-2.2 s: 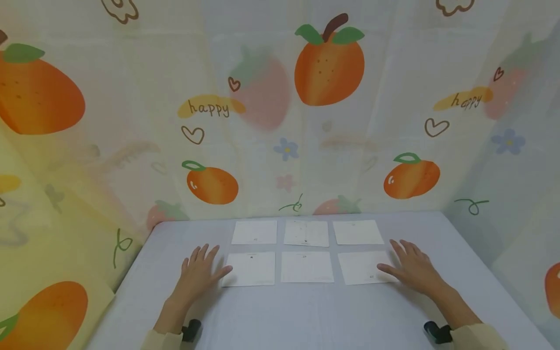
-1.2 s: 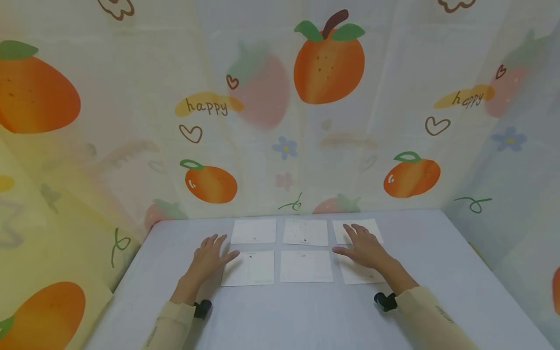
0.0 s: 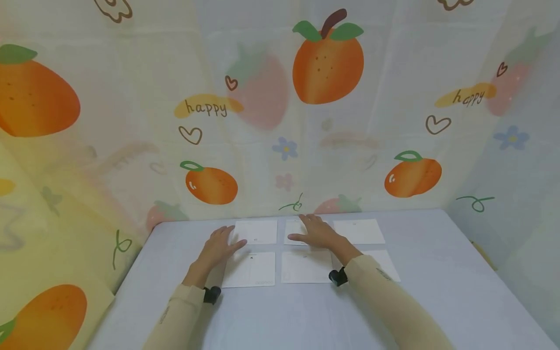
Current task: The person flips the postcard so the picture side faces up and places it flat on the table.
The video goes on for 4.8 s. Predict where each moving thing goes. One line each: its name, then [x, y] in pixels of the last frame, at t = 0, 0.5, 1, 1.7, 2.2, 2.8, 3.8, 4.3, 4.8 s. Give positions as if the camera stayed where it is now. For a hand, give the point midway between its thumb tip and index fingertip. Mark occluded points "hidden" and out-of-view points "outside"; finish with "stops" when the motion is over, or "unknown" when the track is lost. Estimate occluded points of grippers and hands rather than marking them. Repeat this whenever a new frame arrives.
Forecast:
left hand: [235, 234] [235, 230] [237, 227] [237, 226] [232, 231] [229, 233] [227, 227] [227, 222] [226, 218]
right hand: [289, 225] [279, 223] [271, 220] [268, 224] [268, 229] [274, 231] [274, 228] [272, 223] [272, 219]

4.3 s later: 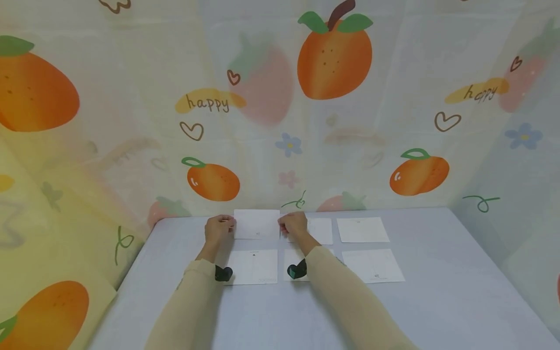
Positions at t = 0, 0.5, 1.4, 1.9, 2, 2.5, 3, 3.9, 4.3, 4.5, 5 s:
left hand: [229, 219] [228, 216] [227, 213] [227, 216] [228, 218] [231, 224] [228, 227] [230, 235] [228, 234] [230, 231] [244, 223]
right hand: [275, 221] [274, 217] [275, 211] [277, 214] [278, 215] [278, 221] [274, 227] [271, 230] [273, 223] [273, 219] [286, 212]

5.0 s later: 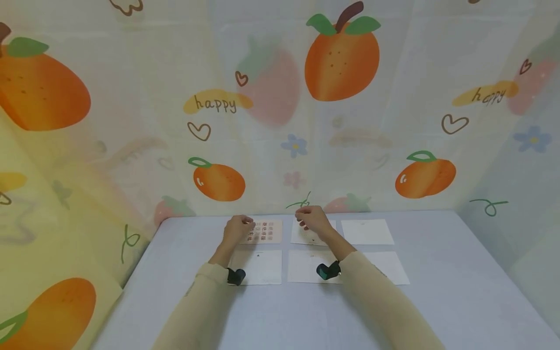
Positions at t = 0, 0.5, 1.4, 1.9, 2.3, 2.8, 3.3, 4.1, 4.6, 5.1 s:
dark blue postcard: [313, 232] [313, 232] [313, 232] [313, 232] [313, 233] [312, 232] [311, 230] [312, 224] [312, 219] [312, 218]
left hand: [249, 223] [267, 224] [288, 230] [288, 232] [285, 235] [285, 234] [284, 228] [284, 223] [284, 220] [282, 218]
right hand: [290, 213] [307, 212] [327, 227] [329, 231] [331, 233] [330, 231] [329, 227] [330, 218] [331, 215] [332, 212]

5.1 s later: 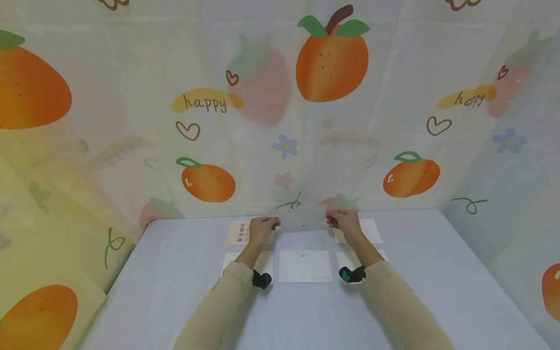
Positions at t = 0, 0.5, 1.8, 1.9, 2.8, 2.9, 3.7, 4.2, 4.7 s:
dark blue postcard: [303, 218] [303, 220] [304, 225] [303, 225] [303, 230] stops
left hand: [273, 219] [274, 221] [275, 226] [275, 226] [276, 233] [276, 233] [276, 234] [276, 234] [286, 226]
right hand: [322, 212] [323, 213] [322, 226] [322, 226] [320, 231] [321, 232] [323, 234] [322, 235] [324, 228]

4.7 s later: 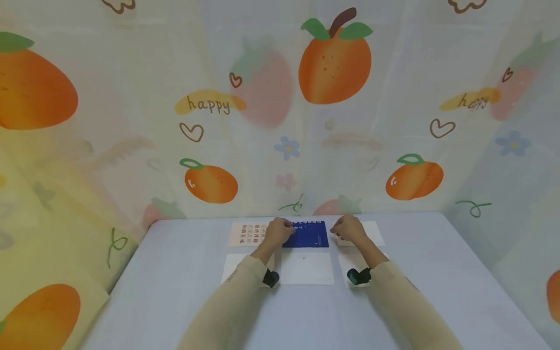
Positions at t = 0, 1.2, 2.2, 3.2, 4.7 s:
left hand: [288, 227] [328, 237] [332, 245] [328, 237] [327, 225]
right hand: [327, 230] [363, 228] [375, 238] [375, 235] [377, 216]

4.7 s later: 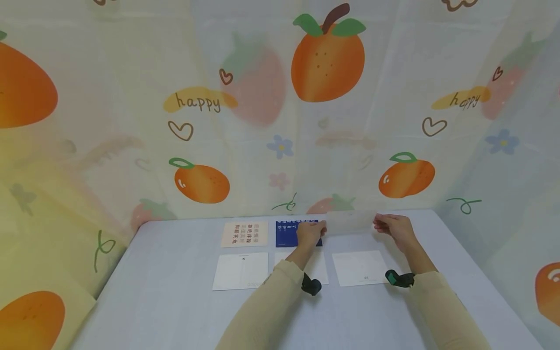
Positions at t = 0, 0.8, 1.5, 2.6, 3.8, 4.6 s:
left hand: [320, 224] [321, 226] [318, 224] [319, 231] [323, 238] [323, 235]
right hand: [370, 215] [368, 217] [366, 219] [365, 222] [367, 230] [368, 233]

